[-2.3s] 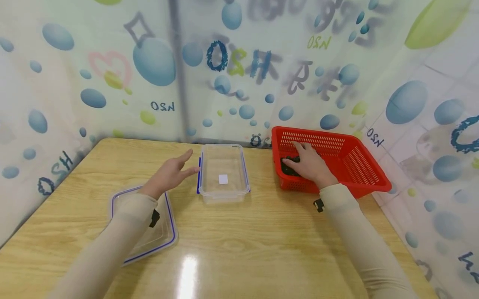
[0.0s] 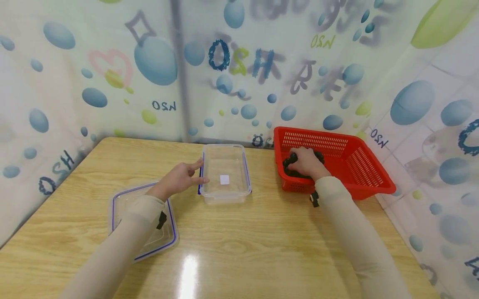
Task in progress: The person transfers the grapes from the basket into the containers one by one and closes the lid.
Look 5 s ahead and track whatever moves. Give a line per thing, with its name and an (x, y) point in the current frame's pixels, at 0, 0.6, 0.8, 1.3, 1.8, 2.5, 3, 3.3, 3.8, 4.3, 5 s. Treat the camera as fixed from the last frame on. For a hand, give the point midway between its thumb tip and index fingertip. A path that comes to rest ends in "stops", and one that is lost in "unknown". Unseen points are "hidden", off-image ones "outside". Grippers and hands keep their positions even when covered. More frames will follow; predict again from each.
bunch of dark grapes: (293, 165) (290, 143) (271, 137) (237, 142) (225, 152) (218, 164) (218, 163) (218, 163) (220, 157) stops
bunch of dark grapes: (319, 158) (319, 158) (319, 158) (319, 158) (319, 158) (319, 158) (319, 158) (319, 158) (319, 158) (319, 158) (309, 161)
right hand: (285, 160) (284, 131) (264, 129) (229, 135) (216, 146) (206, 156) (213, 157) (213, 159) (234, 153) (302, 124) (299, 156)

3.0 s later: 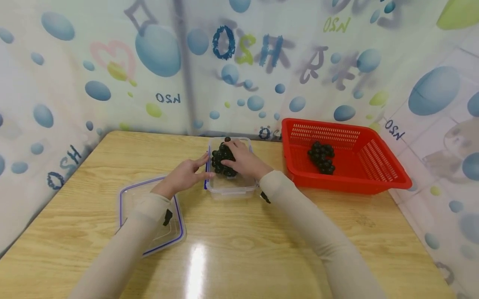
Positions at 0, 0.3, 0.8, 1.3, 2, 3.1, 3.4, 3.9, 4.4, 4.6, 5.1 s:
bunch of dark grapes: (224, 159) (225, 159) (230, 147) stops
bunch of dark grapes: (321, 156) (321, 156) (321, 156) (321, 156) (320, 157) (326, 152) (324, 139) (282, 133) (246, 156) (238, 161) (229, 166)
right hand: (218, 152) (219, 154) (241, 147) (312, 116) (308, 150) (318, 144) (317, 132) (278, 129) (237, 154) (229, 158) (223, 163)

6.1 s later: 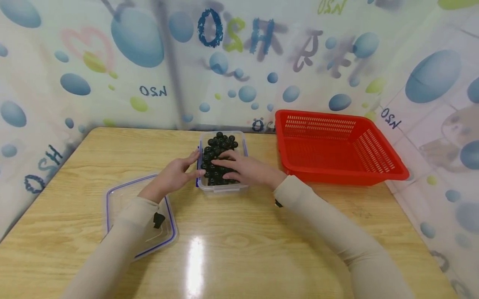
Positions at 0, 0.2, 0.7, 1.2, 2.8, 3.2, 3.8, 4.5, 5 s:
clear plastic lid with blue seal: (140, 216) (140, 216) (140, 216) (140, 216) (140, 216) (139, 217) (145, 191) (224, 149) (223, 145)
left hand: (199, 160) (199, 160) (199, 159) (199, 160) (127, 177) (97, 218) (111, 183) (196, 143) (192, 141)
right hand: (214, 171) (213, 171) (216, 172) (219, 171) (182, 174) (167, 206) (175, 182) (245, 144) (245, 137)

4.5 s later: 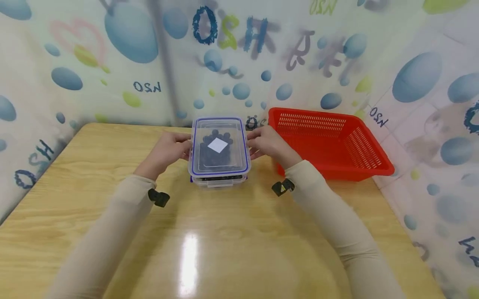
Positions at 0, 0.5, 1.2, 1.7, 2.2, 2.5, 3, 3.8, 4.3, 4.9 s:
clear plastic lid with blue seal: (219, 146) (217, 142) (219, 135) (217, 149) (217, 151) stops
left hand: (190, 140) (187, 137) (184, 131) (193, 140) (192, 143) (194, 143) (190, 147) (190, 150) stops
right hand: (239, 141) (239, 134) (243, 129) (236, 147) (235, 146) (236, 148) (236, 150) (240, 151) (237, 148) (237, 148)

